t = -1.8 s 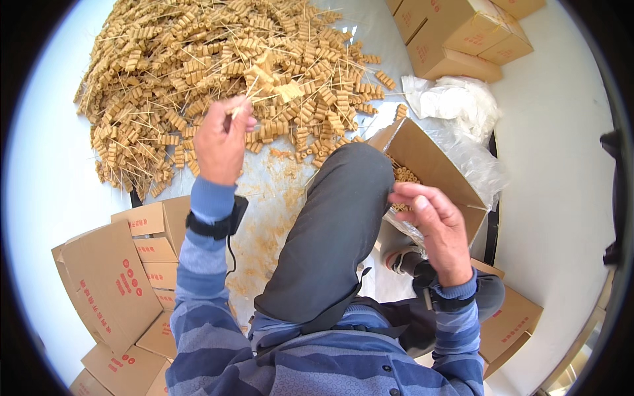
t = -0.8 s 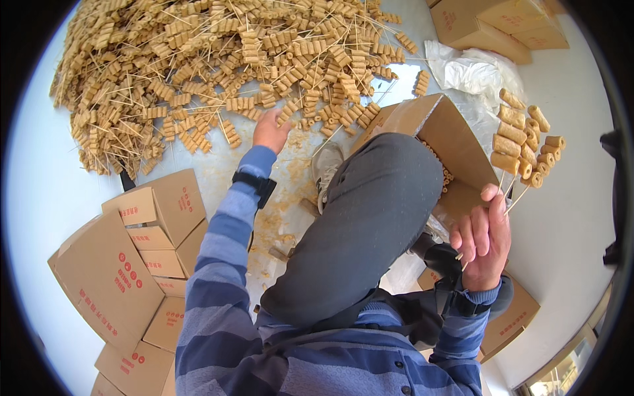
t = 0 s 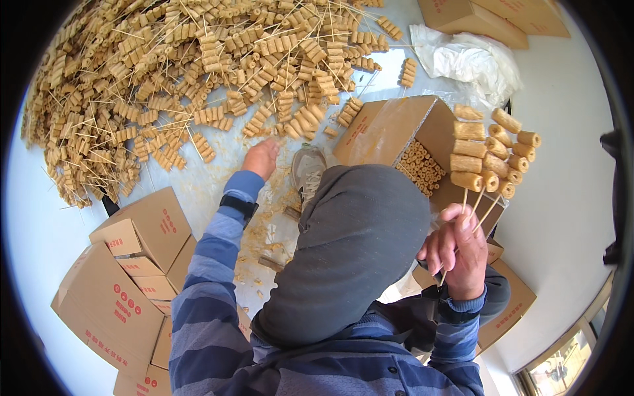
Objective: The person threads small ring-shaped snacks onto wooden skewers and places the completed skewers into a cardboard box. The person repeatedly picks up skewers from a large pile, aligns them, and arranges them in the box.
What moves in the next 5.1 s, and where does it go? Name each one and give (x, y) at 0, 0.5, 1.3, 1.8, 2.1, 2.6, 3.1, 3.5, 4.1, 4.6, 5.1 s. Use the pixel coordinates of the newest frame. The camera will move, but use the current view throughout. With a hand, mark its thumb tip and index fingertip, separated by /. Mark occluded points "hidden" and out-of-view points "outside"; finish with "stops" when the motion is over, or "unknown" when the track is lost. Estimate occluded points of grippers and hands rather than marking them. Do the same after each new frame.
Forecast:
bunch of snack skewers: (491, 153) (493, 160) (515, 195) (553, 299) (498, 306) (480, 341) (463, 337) (448, 339) (456, 339) (444, 331) (432, 328)
left hand: (277, 148)/(275, 146) (331, 65)/(334, 76) (276, 62)/(282, 73) (475, 368)/(473, 343) (458, 343)/(452, 329) outside/(496, 355) (410, 392)/(481, 333) (407, 384)/(461, 326) (421, 368)/(470, 309) (395, 369)/(455, 313) (391, 368)/(441, 316)
right hand: (471, 212)/(443, 214) (473, 216)/(446, 215) (476, 241)/(455, 235) (475, 348)/(448, 329) (432, 346)/(414, 332) (424, 344)/(407, 331) (413, 353)/(396, 339) (409, 356)/(387, 342) (425, 359)/(396, 353) (420, 352)/(393, 340) (438, 337)/(416, 325)

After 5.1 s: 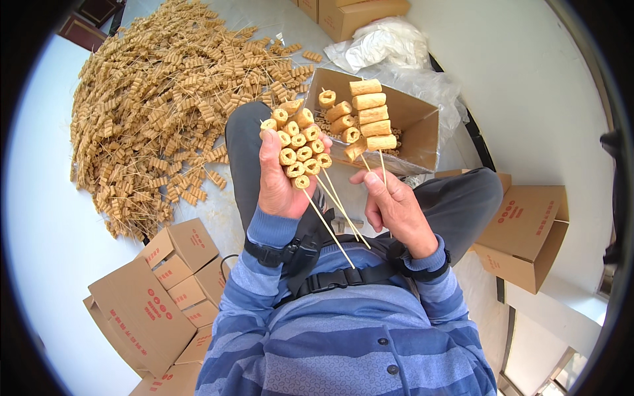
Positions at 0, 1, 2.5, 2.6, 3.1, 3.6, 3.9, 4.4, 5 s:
bunch of snack skewers: (319, 139) (316, 142) (308, 151) (308, 151) (308, 152) (311, 143) (305, 139) (321, 112) (364, 100)
left hand: (260, 130)/(304, 117) (251, 140)/(296, 112) (247, 146)/(299, 113) (255, 144)/(300, 114) (262, 146)/(308, 119) (287, 155)/(321, 116) (267, 155)/(309, 116) (280, 105)/(321, 89) (326, 130)/(326, 126)
right hand: (369, 175)/(354, 184) (355, 190)/(339, 205) (357, 186)/(341, 199) (355, 190)/(340, 203) (345, 195)/(332, 205) (315, 204)/(343, 110) (298, 183)/(329, 113) (316, 148)/(336, 88) (365, 115)/(375, 88)

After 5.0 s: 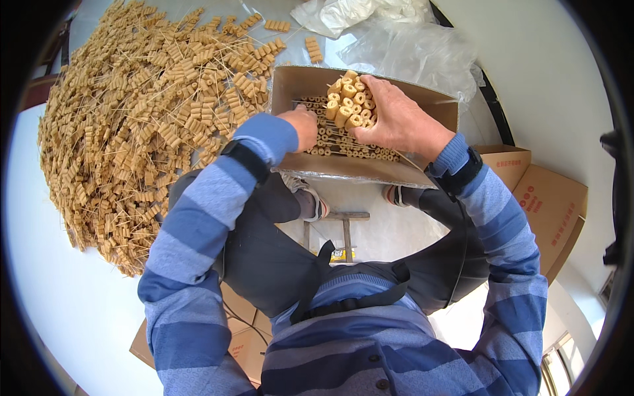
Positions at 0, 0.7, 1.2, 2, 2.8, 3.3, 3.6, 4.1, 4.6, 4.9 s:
bunch of snack skewers: (353, 103) (332, 110) (305, 111) (301, 110) (300, 110) (299, 113) (300, 113) (299, 113) (298, 109) (318, 101)
left hand: (308, 140)/(308, 128) (311, 146)/(307, 123) (309, 149)/(307, 150) (311, 151)/(308, 143) (310, 148)/(307, 137) (309, 145)/(307, 134) (310, 143)/(308, 144) (300, 134)/(297, 133) (297, 129)/(296, 130) (304, 111)/(294, 113)
right hand: (356, 129)/(366, 80) (339, 135)/(335, 89) (317, 131)/(301, 97) (316, 125)/(298, 98) (313, 123)/(295, 98) (313, 122)/(295, 99) (311, 119)/(295, 98) (311, 119)/(292, 99) (312, 114)/(297, 100) (335, 106)/(326, 93)

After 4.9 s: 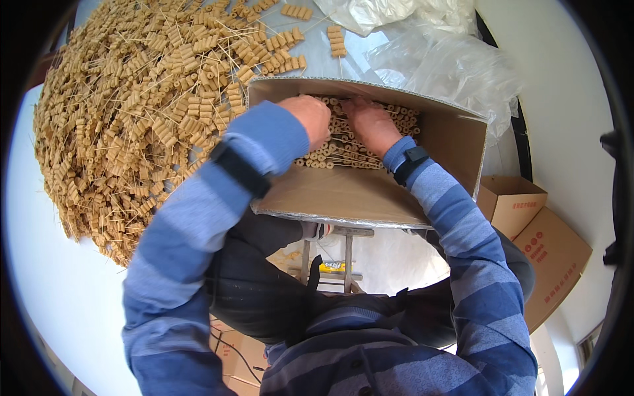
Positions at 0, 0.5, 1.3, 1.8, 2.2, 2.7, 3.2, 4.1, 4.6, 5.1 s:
bunch of snack skewers: (335, 114) (310, 116) (310, 116) (310, 116) (310, 116) hidden hidden hidden hidden hidden
left hand: (318, 127)/(305, 127) (277, 110)/(256, 110) (286, 110)/(266, 109) (290, 113)/(268, 110) (168, 85)/(180, 86) (201, 295)/(207, 287) (301, 356)/(304, 350) (221, 285)/(222, 275) (189, 133)/(175, 137) (182, 105)/(189, 118)
right hand: (354, 119)/(345, 101) (339, 117)/(329, 97) (328, 123)/(329, 118) (328, 114)/(335, 121) (310, 212)/(349, 231) outside (400, 391)/(414, 379) (410, 332)/(416, 322) (399, 303)/(405, 294) (394, 276)/(397, 268)

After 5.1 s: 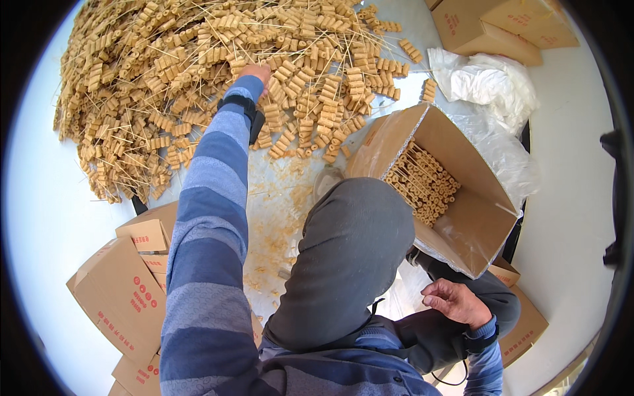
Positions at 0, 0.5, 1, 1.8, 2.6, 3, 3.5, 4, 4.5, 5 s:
bunch of snack skewers: hidden (281, 60) (447, 153) (543, 259) (509, 171) (496, 176) (488, 113) (524, 145) (464, 105) (523, 138)
left hand: (269, 62)/(266, 79) (270, 79)/(273, 83) (373, 302)/(410, 311) (407, 348)/(436, 346) (277, 119)/(266, 113) (277, 121)/(272, 122) (286, 135)/(281, 132) (363, 219)/(381, 193) (420, 258)/(453, 234) (229, 151)/(231, 138)
right hand: (427, 300)/(426, 296) (463, 265)/(440, 263) (438, 288)/(366, 276) (494, 281)/(445, 282) (489, 224)/(459, 216) (475, 229)/(444, 224) (469, 169)/(423, 153) (480, 152)/(437, 153) (458, 163)/(409, 161) (511, 170)/(495, 166)

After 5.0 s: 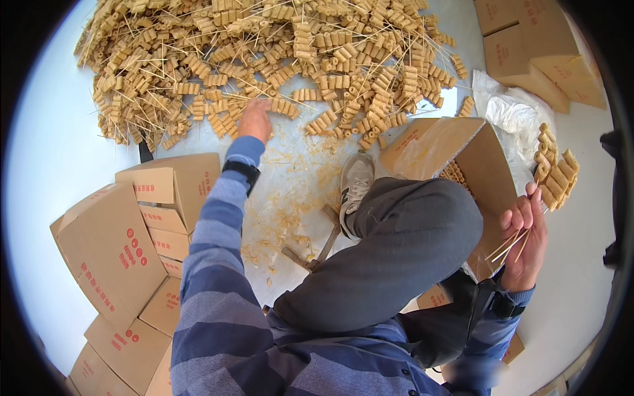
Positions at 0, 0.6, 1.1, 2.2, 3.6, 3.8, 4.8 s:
bunch of snack skewers: (555, 170) (546, 171) (512, 252) (481, 340) (461, 321) (462, 324) (459, 333)
left hand: (267, 112)/(273, 100) (267, 103)/(264, 102) (449, 281)/(450, 256) (474, 366)/(503, 303) (450, 341)/(481, 304) (448, 350)/(482, 313) (437, 346)/(483, 293)
right hand: (541, 192)/(531, 186) (531, 197)/(513, 194) (475, 287)/(441, 279) (441, 353)/(420, 341) (437, 343)/(427, 321) (442, 342)/(429, 324) (453, 349)/(428, 361)

